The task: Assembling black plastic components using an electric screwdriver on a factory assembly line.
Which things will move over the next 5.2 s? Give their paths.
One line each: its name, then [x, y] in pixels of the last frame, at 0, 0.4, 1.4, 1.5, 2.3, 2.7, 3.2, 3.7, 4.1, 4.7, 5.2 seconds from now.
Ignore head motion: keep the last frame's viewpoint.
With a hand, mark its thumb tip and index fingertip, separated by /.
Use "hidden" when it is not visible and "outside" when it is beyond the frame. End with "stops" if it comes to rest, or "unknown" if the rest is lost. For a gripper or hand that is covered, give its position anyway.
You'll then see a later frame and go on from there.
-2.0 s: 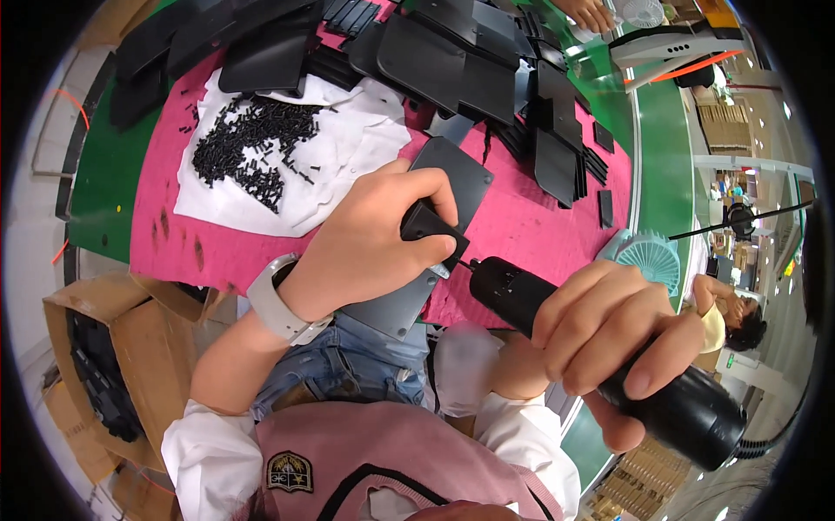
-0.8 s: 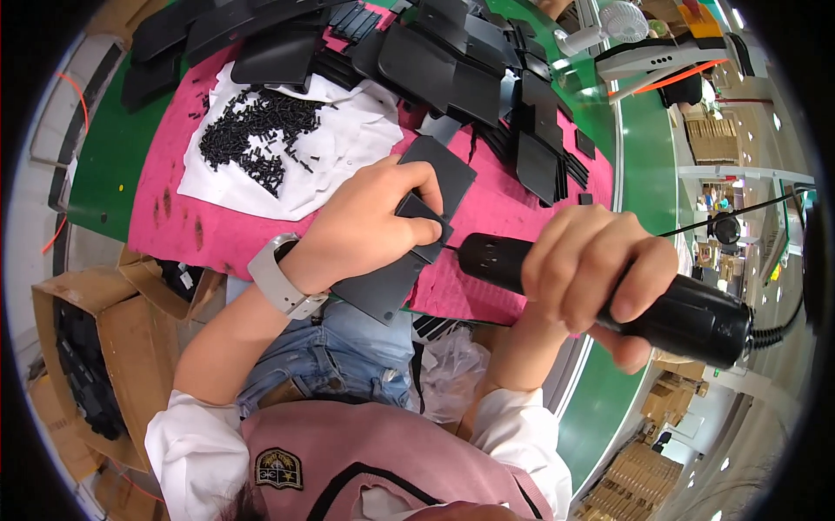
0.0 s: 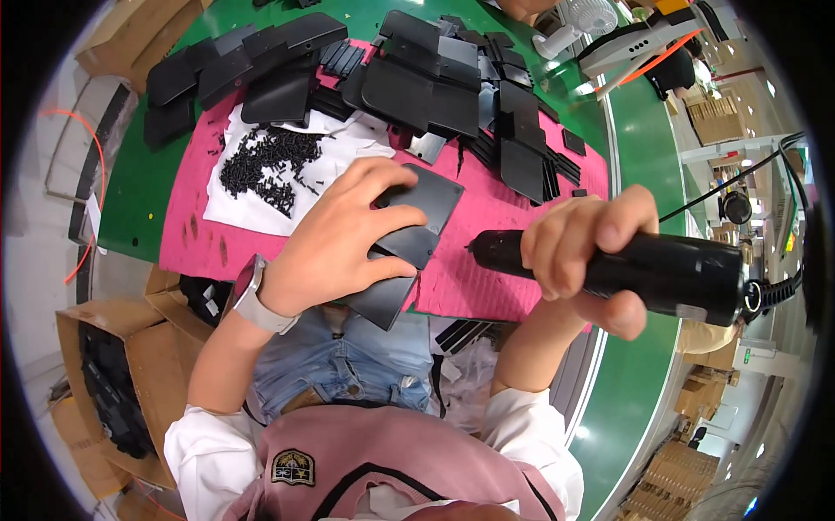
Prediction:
black electric screwdriver: [611, 267] [523, 173] [541, 170] [543, 172] [555, 177] [556, 177] [557, 182] [558, 180] [558, 179] [551, 183] [582, 233]
small black cover plate: [407, 242] [396, 235] [346, 232] [349, 238] [348, 245] [324, 225] [296, 203] [274, 243] [272, 252] [260, 247] [272, 265]
left hand: [406, 271]/[417, 216] [405, 264]/[407, 214] [367, 269]/[357, 201] [369, 270]/[359, 202] [372, 283]/[358, 210] [293, 236]/[299, 188] [271, 190]/[305, 188] [264, 215]/[295, 211] [271, 215]/[284, 215] [253, 209]/[278, 218] [267, 227]/[291, 231]
right hand: [624, 323]/[615, 228] [508, 174]/[507, 149] [513, 162]/[562, 142] [514, 165]/[569, 143] [537, 181]/[581, 167] [532, 182]/[575, 166] [534, 183]/[580, 169] [535, 183]/[580, 169] [535, 183]/[581, 167] [535, 186]/[568, 156] [683, 238]/[560, 155]

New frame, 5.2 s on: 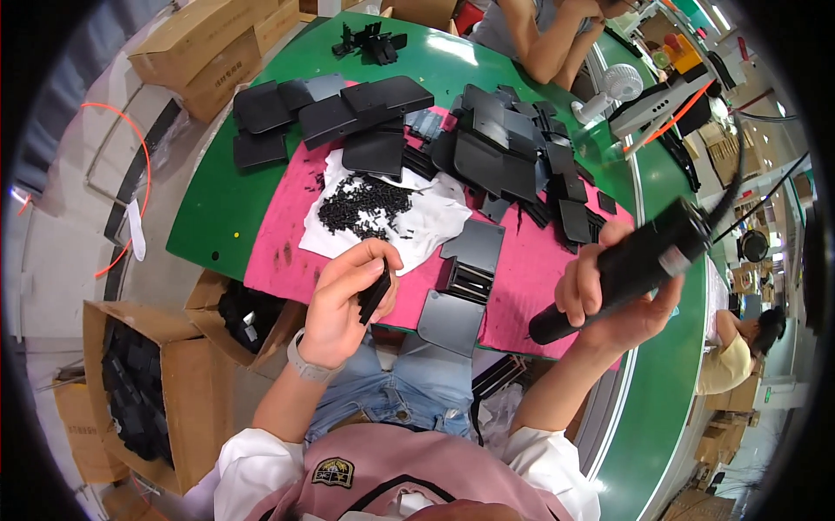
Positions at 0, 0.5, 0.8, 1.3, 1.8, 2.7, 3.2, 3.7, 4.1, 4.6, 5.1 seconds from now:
black electric screwdriver: [620, 276] [614, 371] [586, 390] [581, 385] [580, 387] [610, 358] [626, 355] [624, 345] [622, 348] [614, 358] [616, 363]
small black cover plate: [374, 293] [407, 326] [410, 335] [418, 335] [422, 335] [372, 269] [379, 265] [379, 265] [379, 265] [379, 265] [385, 269]
small black screw: hidden hidden [436, 331] [436, 327] [447, 324] [468, 324] [503, 319] [506, 316] [504, 318] hidden hidden
left hand: [376, 260]/[395, 266] [409, 291]/[434, 298] [410, 307]/[430, 303] [422, 307]/[437, 307] [430, 307]/[445, 308] [383, 265]/[385, 249] [434, 289]/[419, 269] [446, 281]/[438, 269] [453, 283]/[448, 261] [481, 368]/[489, 344] [387, 280]/[372, 255]
right hand: [687, 275]/[607, 223] [699, 394]/[725, 353] [662, 421]/[662, 414] [645, 419]/[651, 409] [625, 427]/[628, 417] [680, 373]/[694, 357] [683, 368]/[685, 367] [677, 357]/[677, 358] [674, 357]/[676, 355] [676, 353]/[679, 360] [668, 373]/[668, 374]

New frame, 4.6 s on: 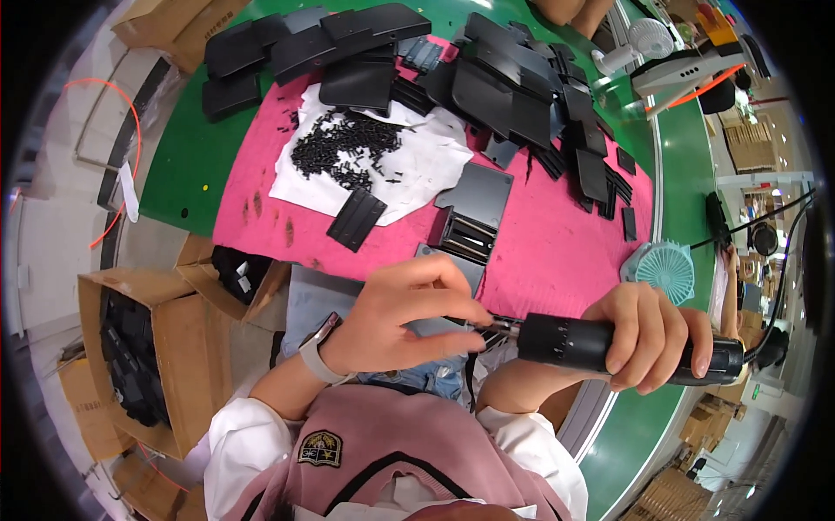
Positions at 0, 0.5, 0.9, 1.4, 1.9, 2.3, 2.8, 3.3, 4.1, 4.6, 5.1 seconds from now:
black electric screwdriver: [626, 349] [627, 355] [632, 361] [635, 368] [633, 361] [639, 353] [646, 256] [589, 191] [618, 220] [618, 228] [650, 318]
black hinged plastic assembly: [467, 236] [467, 236] [467, 236] [467, 236] [459, 240] [478, 254] [495, 266] [507, 282] [492, 279] [484, 268] [482, 266]
small black cover plate: [356, 219] [363, 221] [387, 223] [474, 243] [471, 237] [493, 256] [508, 267] [522, 279] [509, 288] [502, 279] [496, 276]
small black screw: hidden hidden hidden hidden hidden hidden hidden [464, 180] [474, 198] [477, 212] [498, 245]
left hand: [472, 343]/[481, 316] [366, 234]/[347, 205] [371, 224]/[371, 205] [472, 223]/[467, 216] [453, 224]/[410, 210] [479, 245]/[457, 206] [495, 265]/[469, 219] [515, 270]/[491, 223] [496, 282]/[492, 227] [479, 268]/[481, 209] [480, 271]/[482, 216]
right hand: [695, 356]/[699, 367] [683, 375]/[684, 379] [680, 384]/[677, 383] [676, 392]/[662, 380] [673, 387]/[657, 367] [678, 379]/[665, 355] [696, 304]/[709, 242] [651, 224]/[622, 161] [675, 262]/[677, 201] [681, 264]/[688, 211] [711, 372]/[711, 315]

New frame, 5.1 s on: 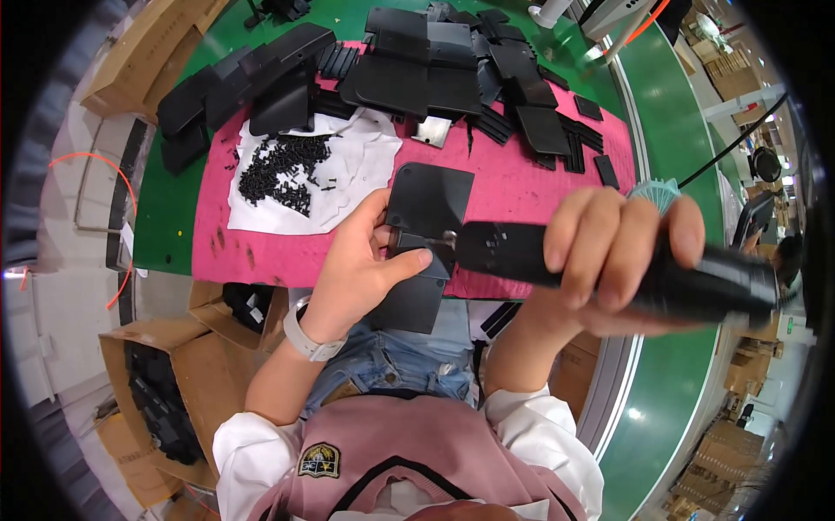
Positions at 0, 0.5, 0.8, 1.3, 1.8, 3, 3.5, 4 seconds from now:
black electric screwdriver: [613, 270] [586, 344] [577, 332] [564, 312] [562, 301] [610, 345] [606, 331] [611, 295]
small black cover plate: [428, 258] [427, 252] [426, 250] [415, 249] hidden [415, 240] stops
small black screw: [427, 225] [451, 262] [444, 256] hidden hidden hidden hidden hidden
right hand: [717, 325]/[693, 249] [641, 400]/[624, 374] [620, 387]/[599, 354] [621, 351]/[563, 327] [618, 336]/[559, 319] [674, 390]/[643, 345] [675, 397]/[615, 311] [709, 335]/[678, 274]

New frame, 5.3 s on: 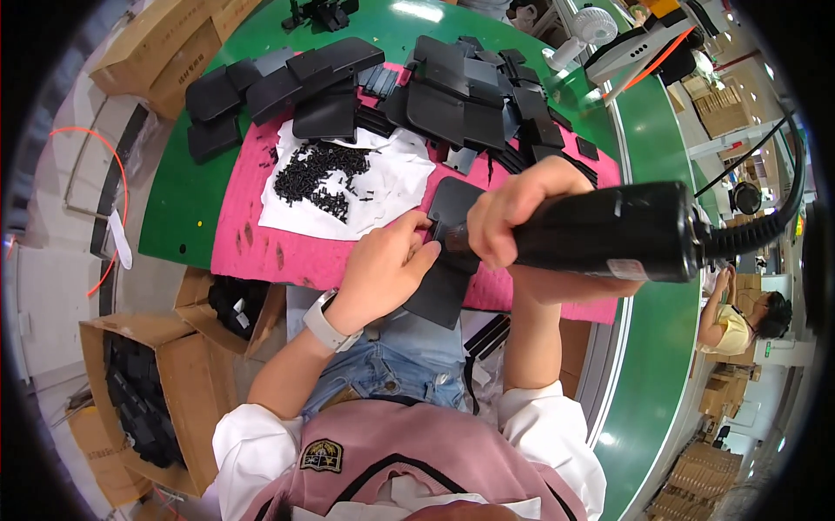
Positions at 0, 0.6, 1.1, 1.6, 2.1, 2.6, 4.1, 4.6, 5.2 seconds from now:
black electric screwdriver: [574, 233] [560, 227] [615, 241] [578, 220] [559, 213] [565, 222] [614, 260] [601, 294] [600, 271]
black hinged plastic assembly: [447, 258] [446, 260] [330, 273] hidden hidden hidden hidden hidden hidden
small black cover plate: [457, 257] [455, 260] [340, 275] hidden hidden hidden hidden hidden hidden
black hinged plastic assembly: [457, 116] [457, 116] [457, 116] [457, 116] [457, 116] [440, 91] [441, 234] stops
left hand: [435, 250]/[427, 231] [437, 249]/[429, 229] [309, 270]/[301, 253] [145, 411]/[143, 415] [300, 135]/[296, 124] [443, 70]/[416, 70] [331, 158]/[330, 150] [429, 290]/[434, 281] [441, 298]/[436, 253]
right hand: [664, 284]/[526, 199] [638, 270]/[491, 201] [685, 234]/[624, 174] [617, 194]/[579, 166] [580, 183]/[564, 171] [592, 202]/[572, 181] [630, 316]/[616, 211] [667, 349]/[666, 258] [664, 299]/[650, 228]

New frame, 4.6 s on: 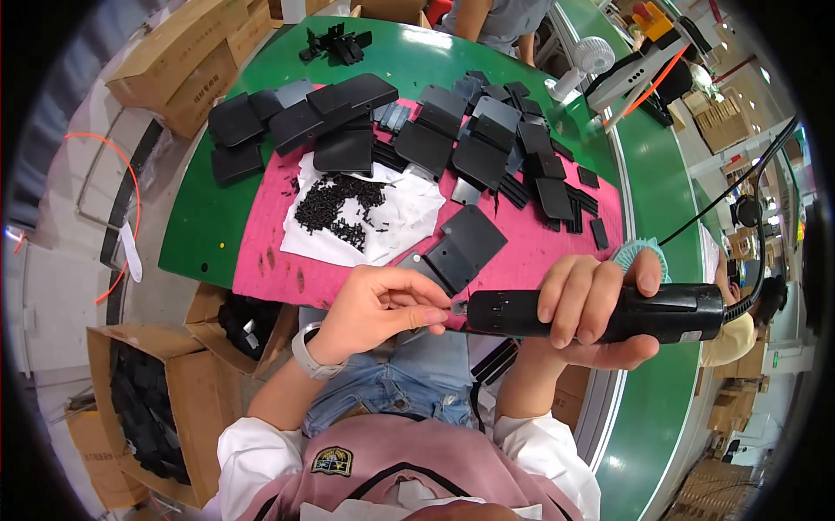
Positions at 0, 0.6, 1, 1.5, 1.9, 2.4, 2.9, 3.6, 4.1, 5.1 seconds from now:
black electric screwdriver: [594, 314] [592, 293] [587, 277] [576, 278] [578, 296] [574, 297] [611, 344] [611, 346] [609, 316] [596, 274]
left hand: [439, 314]/[444, 306] [450, 322]/[446, 280] [432, 256]/[417, 237] [442, 258]/[423, 249] [441, 258]/[419, 251] [438, 252]/[417, 247] [409, 226]/[396, 220] [343, 185]/[340, 182] [445, 291]/[446, 283] [430, 263]/[422, 233]
right hand: [656, 361]/[652, 278] [651, 316]/[638, 252] [596, 297]/[595, 235] [553, 298]/[563, 246] [563, 350]/[562, 291] [542, 348]/[542, 302] [623, 400]/[632, 344] [604, 400]/[618, 335] [660, 348]/[656, 288] [626, 287]/[614, 229]

